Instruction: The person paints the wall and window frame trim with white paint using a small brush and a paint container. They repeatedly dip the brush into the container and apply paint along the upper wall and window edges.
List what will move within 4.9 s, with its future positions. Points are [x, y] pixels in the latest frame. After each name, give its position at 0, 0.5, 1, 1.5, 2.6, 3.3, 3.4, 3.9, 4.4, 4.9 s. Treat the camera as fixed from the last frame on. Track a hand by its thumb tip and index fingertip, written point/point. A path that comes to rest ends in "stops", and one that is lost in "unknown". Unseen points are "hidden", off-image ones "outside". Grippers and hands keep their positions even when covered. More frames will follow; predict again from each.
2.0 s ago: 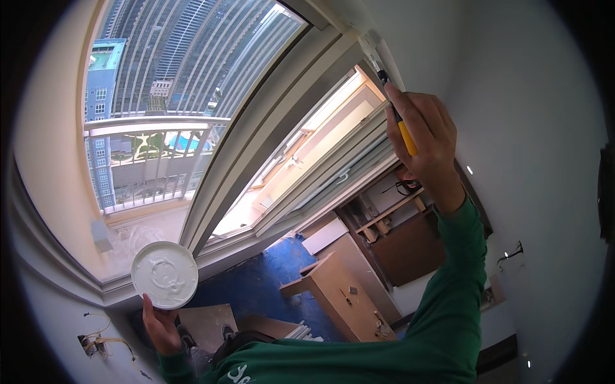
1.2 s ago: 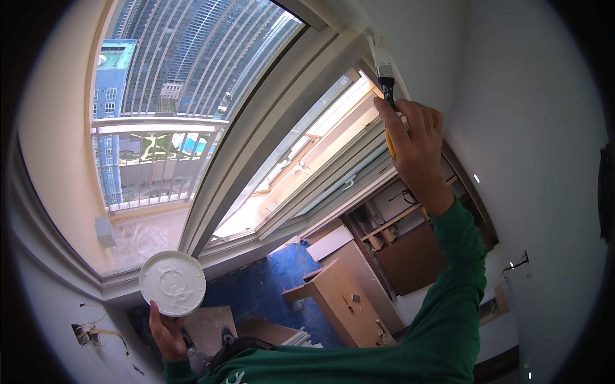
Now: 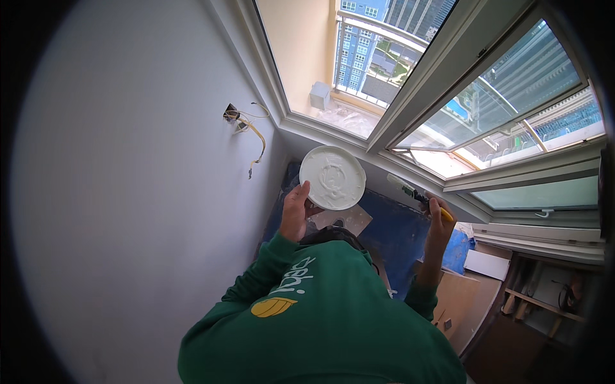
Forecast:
small paintbrush with yellow and black handle: [423, 200] [382, 185] [324, 172] [282, 161] [299, 231] [295, 236] [294, 238] [294, 230] [286, 227] [281, 221]
round white paint container: [332, 178] [313, 185] [284, 188] [264, 180] [278, 243] [288, 248] [287, 249] [290, 244] [280, 237] [277, 231]
left hand: [306, 182]/[317, 183] [283, 193]/[297, 191] [253, 200]/[268, 193] [236, 201]/[246, 189] [272, 262]/[269, 255] [288, 264]/[283, 257] [288, 266]/[283, 259] [295, 262]/[288, 254] [284, 255]/[276, 248] [278, 247]/[273, 241]
right hand: [433, 201]/[427, 195] [391, 185]/[385, 180] [344, 164]/[332, 166] [296, 142]/[293, 146] [319, 154]/[313, 134] [279, 136]/[280, 121] [276, 147]/[276, 133] [277, 138]/[274, 124] [291, 137]/[287, 121] [370, 180]/[374, 165]

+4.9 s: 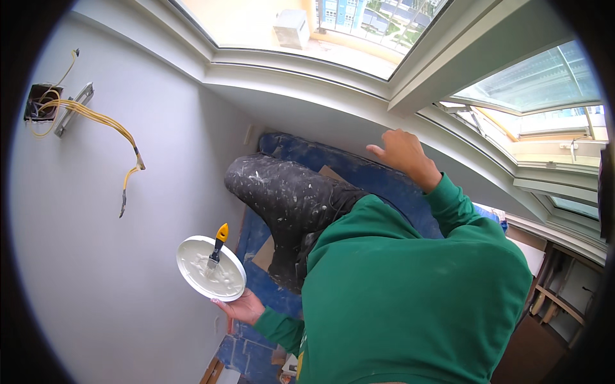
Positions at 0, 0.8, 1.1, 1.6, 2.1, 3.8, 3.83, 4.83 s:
small paintbrush with yellow and black handle: [217, 250] [235, 220] [232, 224] [194, 239] [166, 265] [212, 291] [209, 289] [179, 266]
round white paint container: [210, 268] [226, 248] [226, 242] [215, 240] [196, 258] [203, 302] stops
left hand: [213, 299]/[208, 283] [226, 290]/[223, 269] [224, 285]/[222, 263] [218, 275]/[218, 255] [207, 289]/[203, 275] [221, 323]/[214, 306] [221, 323]/[215, 306] [227, 326]/[220, 308]
right hand: [374, 159]/[381, 127] [275, 213]/[261, 174] [229, 207]/[221, 191] [195, 233]/[190, 223] [168, 261]/[158, 254] [210, 289]/[206, 284] [208, 289]/[204, 283] [166, 264]/[176, 260]

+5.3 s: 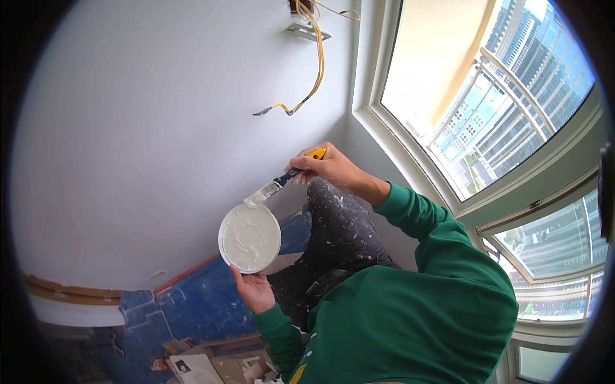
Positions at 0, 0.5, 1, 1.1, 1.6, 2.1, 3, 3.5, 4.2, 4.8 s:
small paintbrush with yellow and black handle: [286, 178] [381, 129] [401, 49] [399, 45] [379, 90] [400, 26] [383, 75] [367, 114] [372, 87] [361, 119]
round white paint container: [249, 237] [252, 277] [245, 288] stops
left hand: [230, 268]/[236, 254] [239, 296]/[245, 289] [236, 305]/[243, 297] [236, 305]/[243, 297] [237, 305]/[243, 298] [238, 307]/[243, 300] [240, 307]/[244, 299] [238, 305]/[243, 298] stops
right hand: [296, 160]/[291, 171] [403, 130]/[386, 130] [400, 62]/[404, 51] [396, 57]/[401, 46] [379, 100]/[379, 92] [396, 39]/[399, 29] [381, 83]/[385, 74] [365, 119]/[366, 116] [363, 93]/[365, 91] [356, 120]/[361, 117]

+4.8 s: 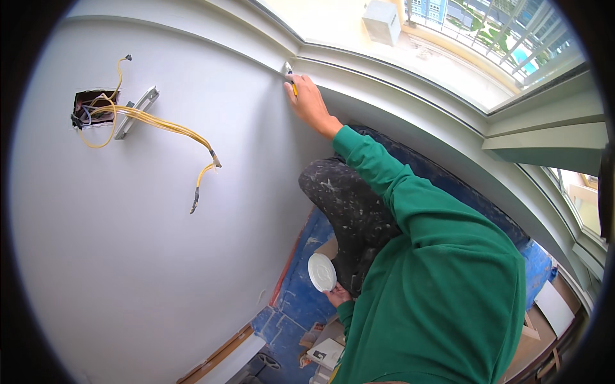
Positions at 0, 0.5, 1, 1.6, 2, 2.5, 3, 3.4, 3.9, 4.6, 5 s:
small paintbrush with yellow and black handle: [291, 80] [292, 81] [253, 29] [307, 67] [305, 64] [256, 28] [300, 69] [227, 23] [282, 64] [289, 66] [196, 8]
right hand: [286, 86]/[289, 76] [290, 82]/[293, 78] [261, 23]/[249, 29] [309, 69]/[306, 65] [305, 67]/[301, 62] [264, 38]/[252, 29] [303, 72]/[296, 67] [236, 30]/[226, 19] [288, 72]/[281, 65] [292, 69]/[287, 64] [204, 15]/[194, 7]

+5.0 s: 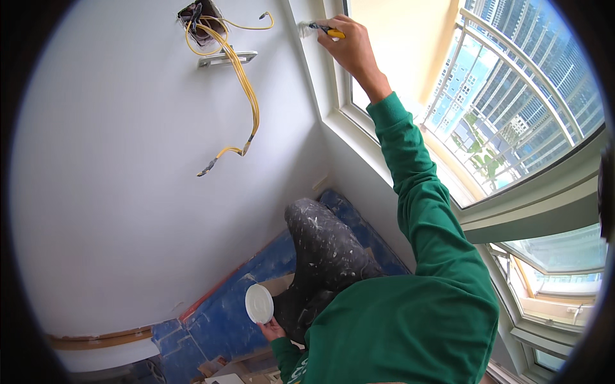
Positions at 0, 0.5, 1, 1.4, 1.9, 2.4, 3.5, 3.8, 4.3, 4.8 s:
small paintbrush with yellow and black handle: [321, 28] [328, 95] [328, 79] [335, 122] outside [330, 91] [328, 84] outside [336, 118] [335, 69]
right hand: [322, 37]/[320, 26] [329, 95]/[327, 87] [329, 89]/[327, 77] [336, 127]/[334, 121] outside [330, 95]/[329, 86] [325, 81]/[328, 81] [323, 6]/outside [335, 121]/[334, 111] [334, 73]/[330, 65]

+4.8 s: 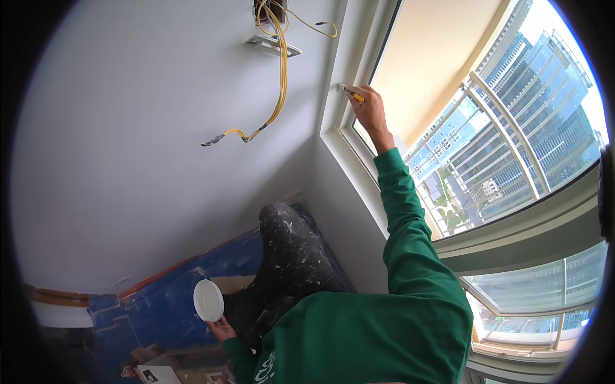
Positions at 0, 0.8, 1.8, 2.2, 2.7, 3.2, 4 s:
small paintbrush with yellow and black handle: [351, 93] [341, 120] [350, 77] [368, 28] [328, 148] [365, 100] [227, 252]
round white paint container: [209, 300] [209, 298] [207, 298] [206, 299] [207, 298] [204, 288] [184, 266]
left hand: [203, 321]/[206, 312] [203, 319]/[207, 310] [203, 319]/[205, 310] [203, 320]/[205, 311] [202, 320]/[205, 310] [196, 311]/[197, 301] [186, 292]/[180, 280]
right hand: [349, 96]/[348, 88] [344, 123]/[342, 116] [351, 83]/[350, 74] [368, 38]/[370, 25] [328, 150]/[325, 143] [363, 105]/[364, 94] [229, 254]/[222, 247]

